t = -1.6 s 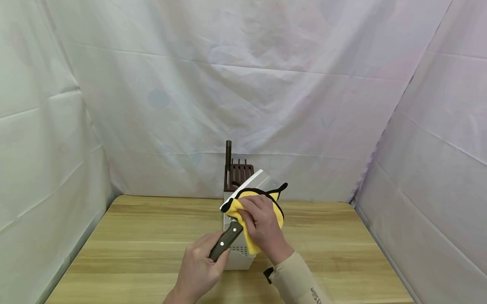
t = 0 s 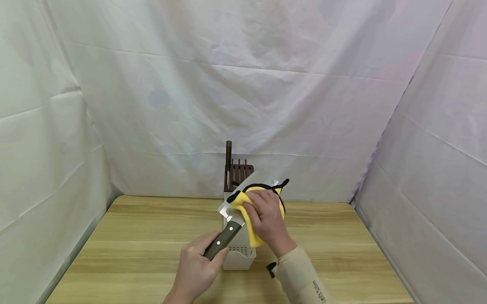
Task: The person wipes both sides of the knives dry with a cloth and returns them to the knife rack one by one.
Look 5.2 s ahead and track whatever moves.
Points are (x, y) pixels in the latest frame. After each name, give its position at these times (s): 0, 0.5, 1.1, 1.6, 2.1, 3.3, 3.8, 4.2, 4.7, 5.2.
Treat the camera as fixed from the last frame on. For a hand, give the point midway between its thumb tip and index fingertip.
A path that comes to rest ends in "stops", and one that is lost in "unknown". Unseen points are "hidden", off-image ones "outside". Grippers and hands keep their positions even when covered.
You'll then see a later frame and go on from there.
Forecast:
yellow cloth with black trim: (258, 209) (244, 224) (244, 218) (245, 216) (243, 215) (248, 202) (248, 201) (255, 198) (256, 201) (247, 211)
right hand: (242, 202) (224, 216) (227, 210) (223, 209) (224, 208) (236, 190) (238, 187) (246, 182) (250, 186) (232, 204)

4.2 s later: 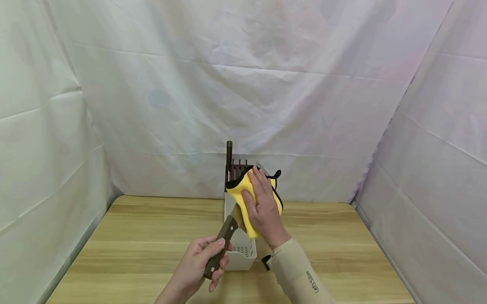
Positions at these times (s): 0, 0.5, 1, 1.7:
cleaver with dark wooden handle: (240, 213) (240, 213) (235, 208) (233, 203)
yellow cloth with black trim: (256, 198) (256, 201) (248, 212) (238, 216)
left hand: (228, 249) (227, 248) (224, 241) (222, 238)
right hand: (247, 182) (251, 187) (233, 205) (219, 221)

